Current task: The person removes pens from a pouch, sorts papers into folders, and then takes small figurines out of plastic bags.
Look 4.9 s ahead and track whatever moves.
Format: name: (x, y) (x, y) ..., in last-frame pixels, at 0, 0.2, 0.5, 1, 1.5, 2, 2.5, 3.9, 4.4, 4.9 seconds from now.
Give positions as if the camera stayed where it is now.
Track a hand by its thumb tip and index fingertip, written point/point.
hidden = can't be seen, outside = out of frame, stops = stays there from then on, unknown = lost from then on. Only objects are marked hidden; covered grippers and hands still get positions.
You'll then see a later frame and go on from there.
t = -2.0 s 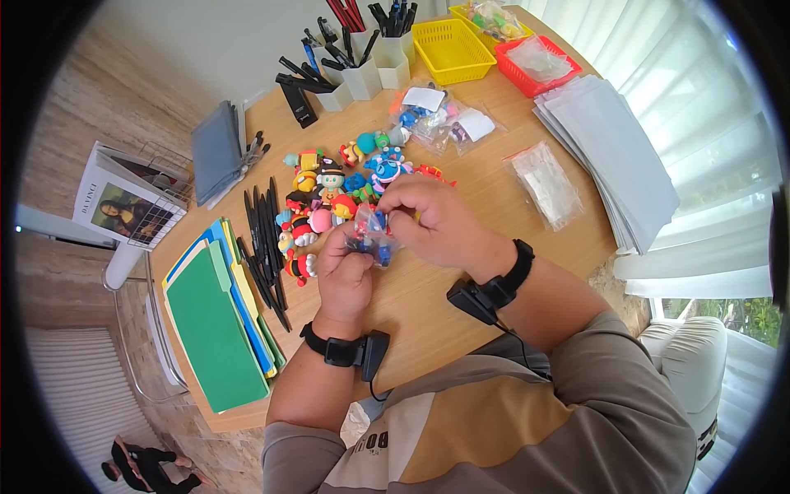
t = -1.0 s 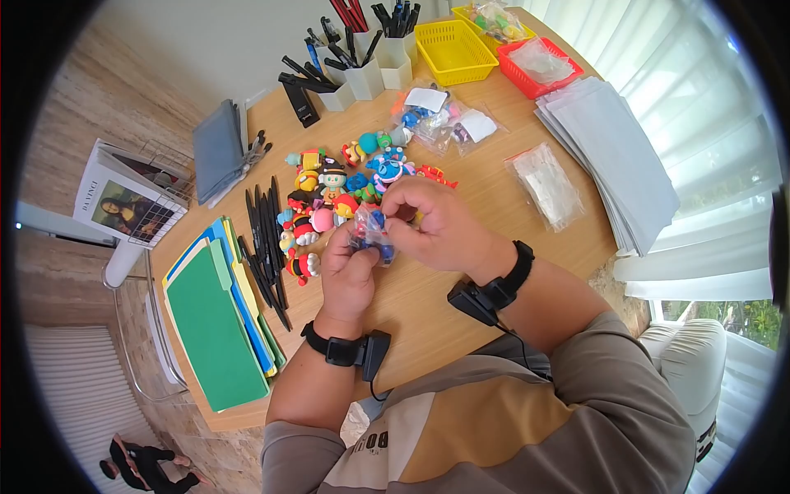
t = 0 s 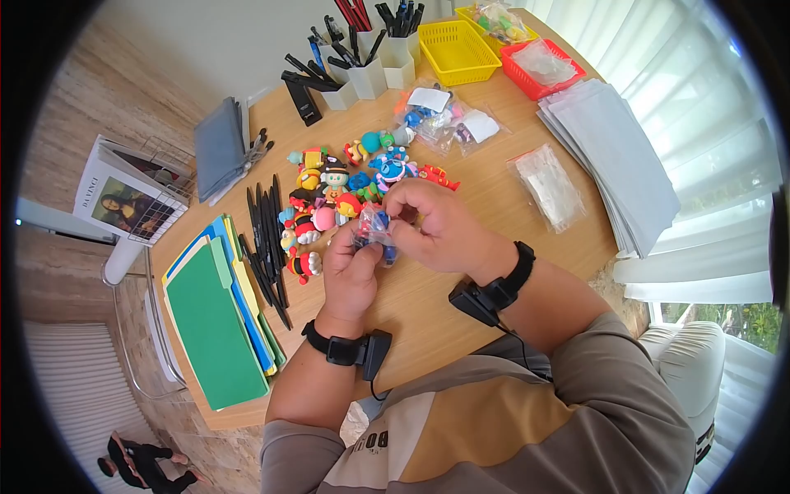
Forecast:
small clear zip bag: (375, 232) (376, 233) (376, 233) (381, 232) (384, 232) (392, 230) (383, 231) (363, 228) (366, 230) (369, 234)
red and blue robot figurine: (379, 231) (379, 232) (380, 232) (382, 230) (387, 227) (395, 218) (388, 221) (364, 219) (365, 219) (375, 222)
left hand: (374, 246)/(379, 219) (374, 242)/(379, 219) (371, 238)/(377, 219) (365, 233)/(377, 216) (357, 230)/(378, 211) (366, 231)/(382, 211) (398, 246)/(395, 221) (363, 231)/(368, 213) (362, 232)/(370, 216) (382, 242)/(380, 218)
right hand: (394, 226)/(396, 217) (393, 227)/(396, 218) (393, 227)/(397, 219) (396, 219)/(399, 214) (402, 204)/(404, 203) (413, 191)/(411, 191) (400, 199)/(400, 202) (382, 225)/(392, 222) (381, 224)/(388, 215) (385, 228)/(385, 206)

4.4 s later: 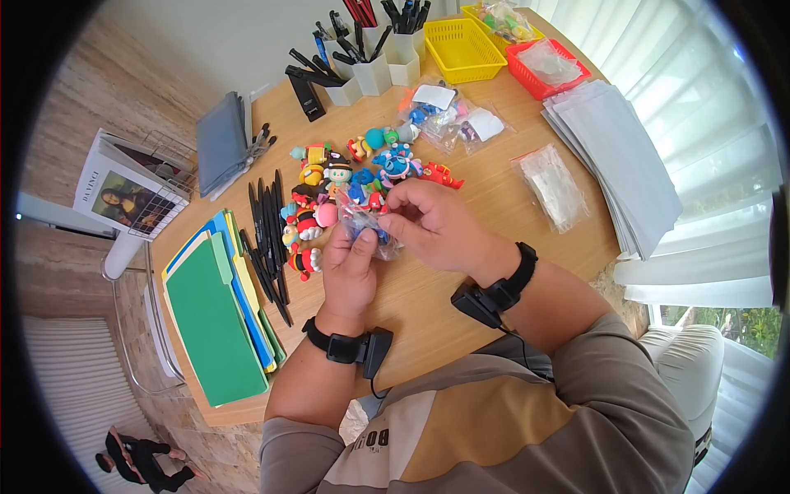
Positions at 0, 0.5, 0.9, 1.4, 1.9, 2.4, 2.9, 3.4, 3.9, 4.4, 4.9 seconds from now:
small clear zip bag: (369, 227) (372, 231) (374, 236) (377, 241) (384, 234) (378, 232) (386, 225) (393, 232) (412, 260) (409, 272) (409, 272)
red and blue robot figurine: (369, 216) (378, 219) (383, 218) (381, 223) (390, 208) (386, 212) (393, 206) (411, 179) (415, 170) (396, 204) (390, 214)
left hand: (365, 229)/(374, 213) (386, 239)/(384, 215) (360, 232)/(371, 206) (352, 228)/(385, 214) (353, 227)/(379, 223) (393, 240)/(390, 215) (395, 238)/(395, 218) (395, 245)/(402, 241) (390, 263)/(402, 253) (398, 252)/(404, 259) (397, 254)/(402, 245)
right hand: (385, 221)/(392, 211) (389, 225)/(389, 202) (387, 227)/(386, 199) (388, 235)/(385, 205) (387, 218)/(387, 195) (389, 215)/(388, 197) (398, 203)/(396, 189) (424, 168)/(415, 161) (436, 150)/(421, 152) (401, 180)/(396, 181) (388, 208)/(382, 194)

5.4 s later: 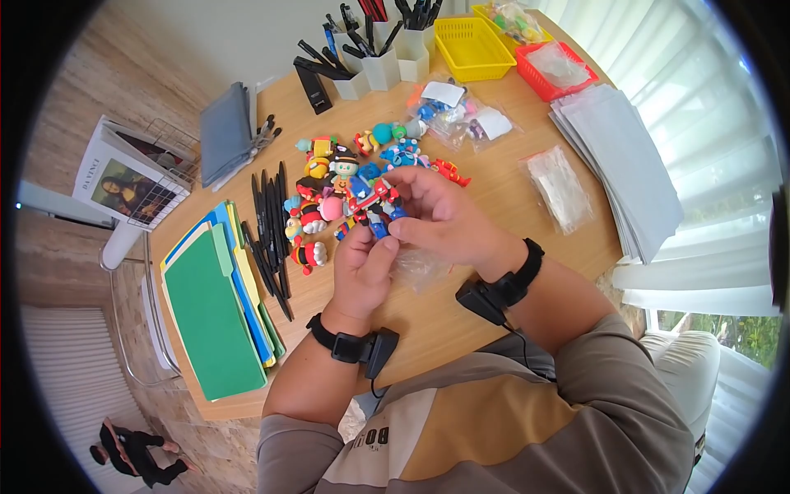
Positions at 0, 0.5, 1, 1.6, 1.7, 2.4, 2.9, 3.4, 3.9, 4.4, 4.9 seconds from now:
small clear zip bag: (420, 268) (420, 268) (420, 268) (420, 268) (420, 268) (420, 268) (420, 268) (420, 268) (404, 256) (384, 215) (358, 219)
red and blue robot figurine: (374, 205) (374, 199) (372, 202) (368, 196) (368, 196) (372, 205) (365, 211) (371, 195) (360, 174) stops
left hand: (385, 238)/(396, 221) (373, 237)/(392, 229) (361, 226)/(390, 225) (368, 228)/(390, 216) (368, 230)/(389, 216) (394, 239)/(397, 219) (391, 232)/(396, 216) (377, 231)/(398, 222) (355, 226)/(360, 209) (355, 219)/(367, 222) (341, 218)/(354, 219)
right hand: (392, 229)/(380, 185) (395, 222)/(394, 185) (391, 232)/(392, 197) (387, 233)/(391, 196) (387, 232)/(390, 197) (401, 203)/(396, 196) (392, 226)/(391, 199) (391, 225)/(390, 196) (397, 209)/(396, 181) (405, 212)/(410, 160) (404, 207)/(414, 147)

